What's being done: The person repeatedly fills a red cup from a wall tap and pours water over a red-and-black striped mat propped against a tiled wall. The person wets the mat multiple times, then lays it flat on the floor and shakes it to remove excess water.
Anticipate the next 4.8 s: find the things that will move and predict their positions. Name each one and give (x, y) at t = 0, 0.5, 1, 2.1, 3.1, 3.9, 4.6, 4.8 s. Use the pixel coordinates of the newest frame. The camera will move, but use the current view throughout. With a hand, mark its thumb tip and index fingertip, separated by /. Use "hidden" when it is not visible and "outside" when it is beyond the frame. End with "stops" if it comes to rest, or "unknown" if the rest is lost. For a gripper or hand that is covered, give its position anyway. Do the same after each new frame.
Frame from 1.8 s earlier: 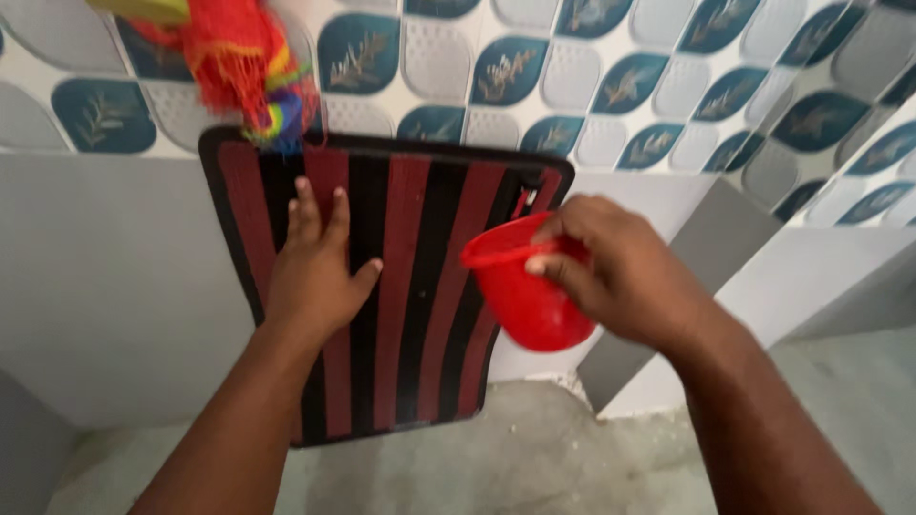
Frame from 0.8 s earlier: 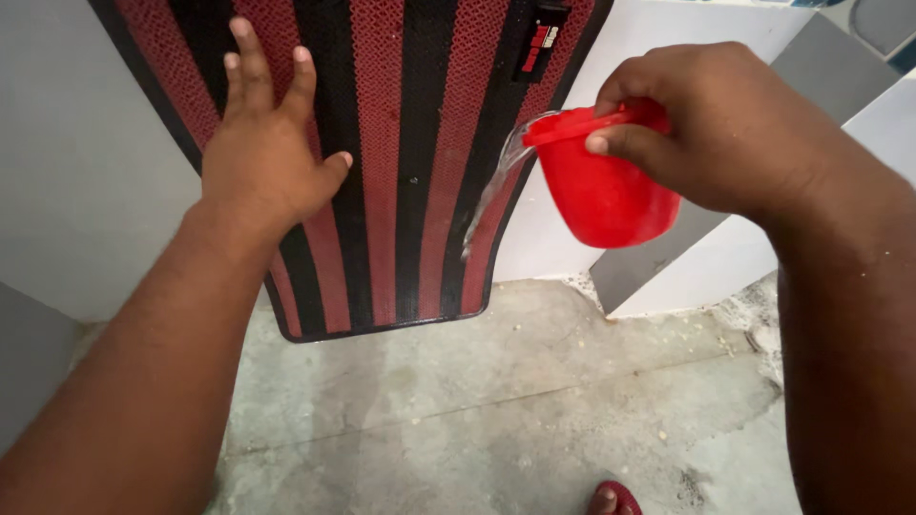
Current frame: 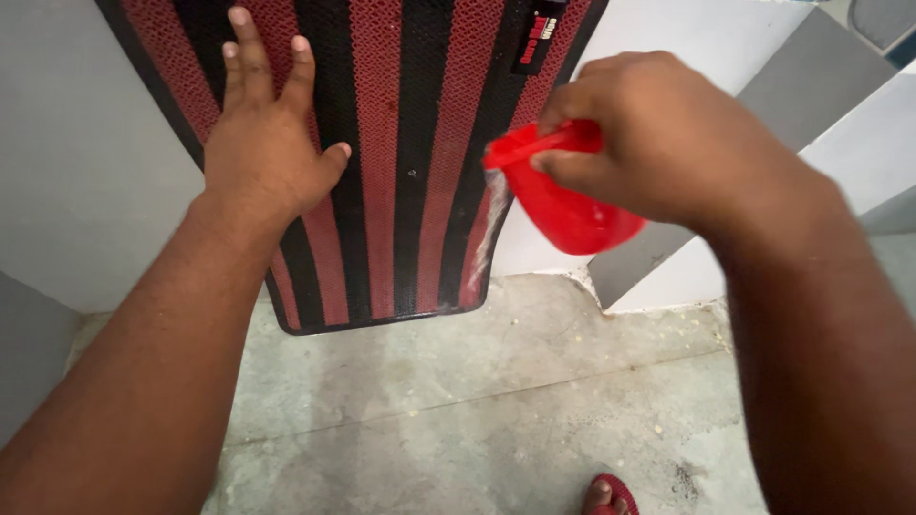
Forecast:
red plastic cup: (567, 189) (575, 195) (489, 202) (477, 180) (558, 131) outside outside outside
red-and-black striped mat: (369, 154) (365, 158) (373, 159) (369, 123) (382, 115) (342, 216) (318, 192) (322, 147)
left hand: (342, 152)/(299, 35) (349, 157)/(309, 42) (348, 163)/(314, 43) (367, 171)/(367, 100) outside/(251, 75) (287, 89)/(286, 83) outside outside
right hand: (558, 170)/(555, 126) (563, 167)/(572, 135) (477, 188)/(475, 162) (465, 151)/(476, 138) (596, 83)/(590, 60) outside outside outside

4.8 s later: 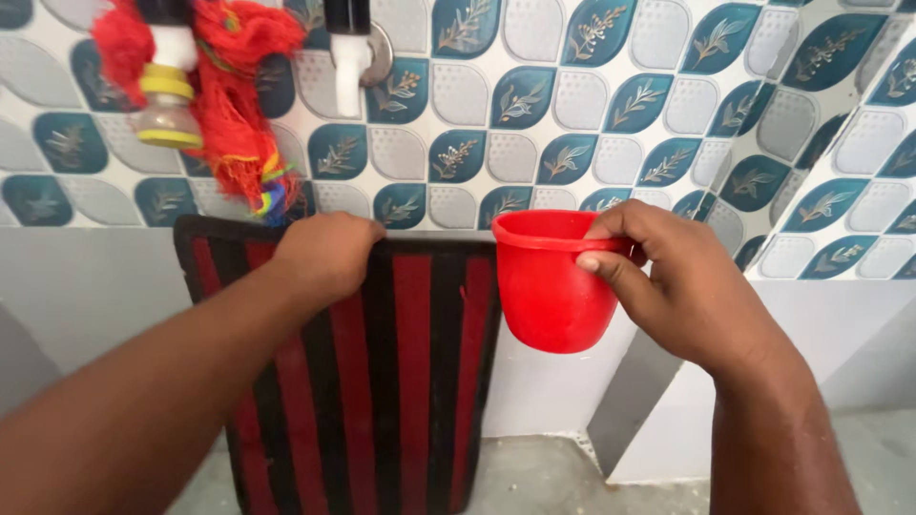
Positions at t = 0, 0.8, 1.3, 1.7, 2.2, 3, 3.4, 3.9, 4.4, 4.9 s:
red plastic cup: (558, 280) (484, 304) (393, 309) (356, 304) (354, 271) (364, 251) (364, 253) (371, 247) (370, 259) (366, 263)
red-and-black striped mat: (351, 379) (351, 361) (356, 349) stops
black tap handle: (346, 14) (346, 14) outside outside outside outside outside outside outside outside
left hand: (356, 253)/(376, 242) (360, 288)/(366, 228) outside outside outside outside outside outside outside outside
right hand: (588, 259)/(597, 247) (494, 275)/(501, 260) (395, 302)/(417, 280) (363, 311)/(386, 298) (352, 285)/(385, 278) (341, 264)/(375, 245) (342, 261)/(376, 245) (354, 258)/(394, 243) (353, 267)/(388, 255) (354, 276)/(385, 260)

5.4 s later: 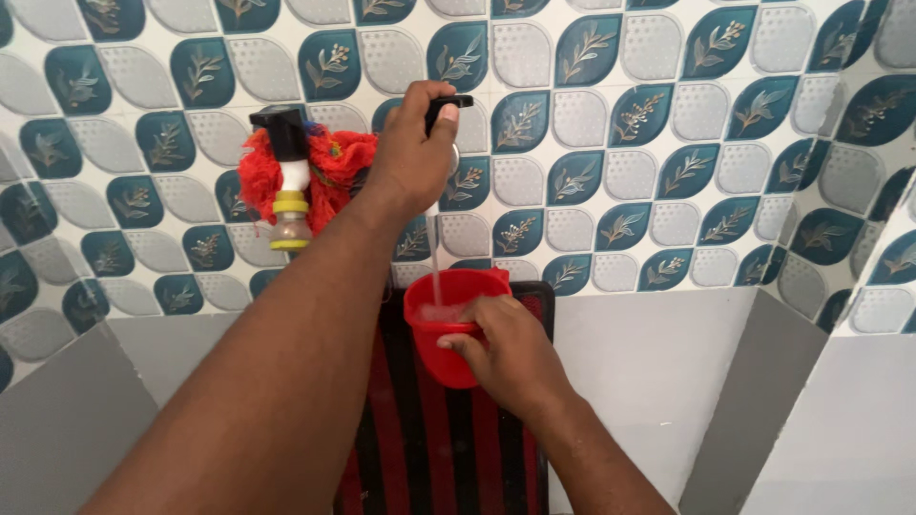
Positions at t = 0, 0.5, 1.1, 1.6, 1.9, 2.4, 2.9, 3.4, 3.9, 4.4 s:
red plastic cup: (454, 326) (453, 330) (451, 336) (453, 336) (454, 338) (450, 364) (396, 399) (385, 414) (389, 398) (376, 433)
red-and-black striped mat: (432, 422) (432, 422) (432, 422) (432, 422) (432, 422) (432, 422) (457, 434) (451, 411) (453, 407) (457, 407)
black tap handle: (445, 106) (453, 107) (450, 110) (456, 106) (422, 105) (412, 123) hidden hidden hidden hidden
left hand: (451, 109)/(449, 92) (456, 113)/(452, 96) (456, 113)/(452, 102) (481, 103)/(443, 79) (451, 103)/(431, 106) (330, 316)/(321, 310) (392, 370)/(385, 354) (395, 372)/(391, 362) (386, 370)/(384, 364) (413, 397)/(413, 395)
right hand: (444, 341)/(470, 325) (443, 342)/(470, 326) (441, 351)/(469, 335) (444, 351)/(473, 333) (445, 355)/(473, 339) (448, 376)/(472, 355) (390, 375)/(408, 362) (377, 390)/(395, 378) (373, 377)/(395, 362) (348, 417)/(373, 393)

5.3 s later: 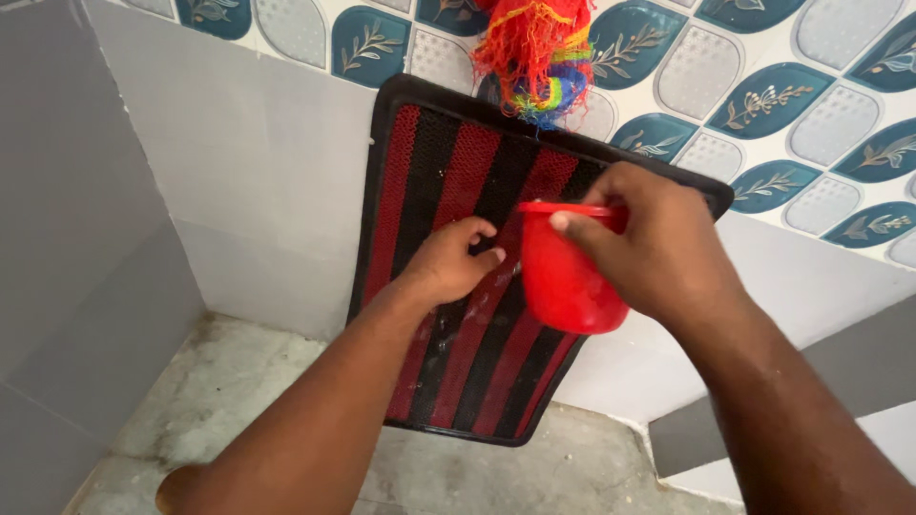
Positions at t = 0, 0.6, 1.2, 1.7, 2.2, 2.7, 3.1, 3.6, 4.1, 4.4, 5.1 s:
red plastic cup: (574, 267) (622, 297) (665, 332) (677, 316) (690, 287) (685, 310) (719, 302) (636, 378) (651, 349) (648, 435) (650, 403)
red-and-black striped mat: (494, 275) (496, 277) (490, 274) (485, 273) (483, 274) (486, 272) (486, 274) (473, 263) (482, 281) stops
left hand: (500, 255)/(488, 231) (523, 261)/(513, 222) (514, 300)/(526, 226) (513, 303)/(522, 228) (515, 308)/(522, 230) (512, 306)/(523, 230) (509, 307)/(522, 231) (516, 307)/(532, 239) (521, 323)/(529, 250) (516, 324)/(524, 255) (511, 322)/(524, 256)
right hand: (560, 222)/(595, 210) (609, 254)/(643, 243) (631, 285)/(663, 277) (645, 275)/(665, 251) (649, 246)/(668, 233) (649, 267)/(671, 257) (678, 264)/(688, 247) (621, 347)/(633, 344) (629, 306)/(637, 302) (615, 384)/(619, 382) (628, 366)/(619, 359)

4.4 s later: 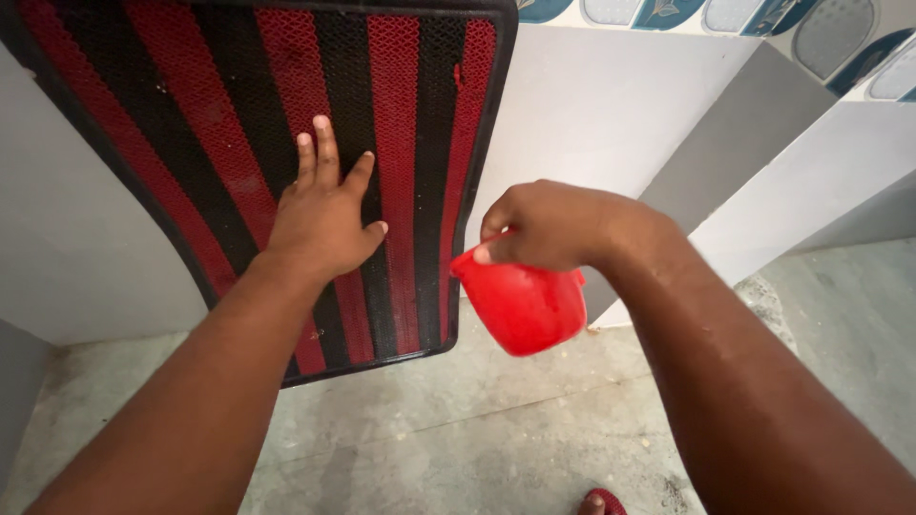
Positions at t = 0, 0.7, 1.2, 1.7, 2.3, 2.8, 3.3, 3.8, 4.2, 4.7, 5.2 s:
red plastic cup: (522, 293) (517, 261) (516, 276) (490, 250) (427, 56) (358, 43) (331, 87) (331, 170) (349, 141) (345, 137) (347, 145)
left hand: (383, 229)/(365, 148) (378, 228)/(365, 150) (383, 227)/(365, 156) (394, 264)/(398, 197) outside unknown
right hand: (473, 256)/(487, 251) (482, 233)/(480, 228) (477, 282)/(466, 269) (439, 241)/(453, 220) (410, 50)/(459, 40) (360, 49)/(409, 42) (330, 135)/(394, 122) (329, 190)/(389, 183) (325, 166)/(361, 149) (327, 163)/(366, 151) (330, 160)/(373, 151)

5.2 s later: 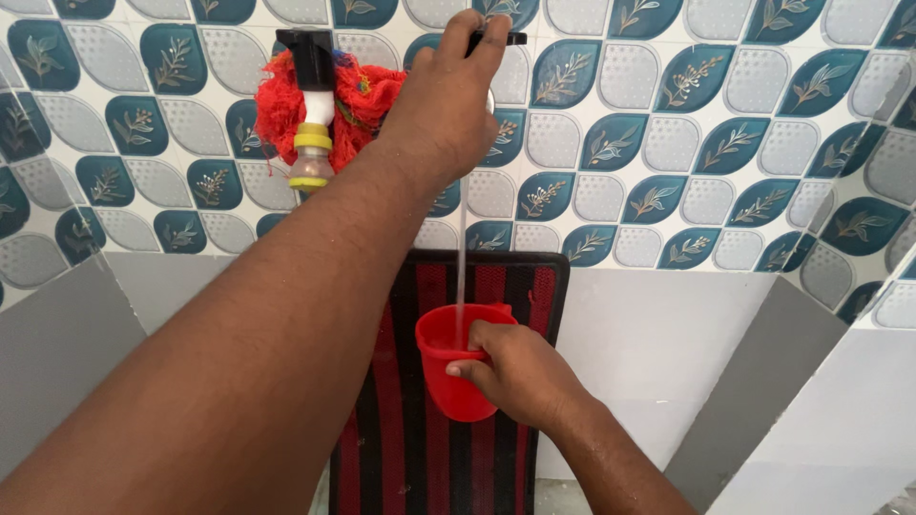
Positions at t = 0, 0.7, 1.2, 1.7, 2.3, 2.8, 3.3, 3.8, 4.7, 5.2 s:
red plastic cup: (462, 360) (456, 359) (455, 362) (454, 362) (454, 361) (451, 354) (457, 344) (456, 345) (455, 338) (454, 331)
black tap handle: (490, 40) (497, 25) (492, 28) (494, 34) (497, 33) (499, 38) (496, 40) (493, 48) (507, 37) (468, 66)
left hand: (474, 112)/(501, 18) (472, 101)/outside (470, 103)/(501, 3) (475, 108)/(504, 11) (475, 109)/(505, 7) (477, 113)/(503, 15) (473, 118)/(499, 19) (470, 126)/(495, 27) (551, 49)/(502, 21) (468, 23)/(457, 47)
right hand: (453, 369)/(476, 364) (450, 368)/(470, 360) (449, 370)/(467, 357) (447, 372)/(468, 360) (446, 370)/(470, 360) (443, 362)/(468, 353) (452, 357)/(476, 347) (450, 358)/(478, 347) (447, 350)/(476, 341) (454, 349)/(485, 337)

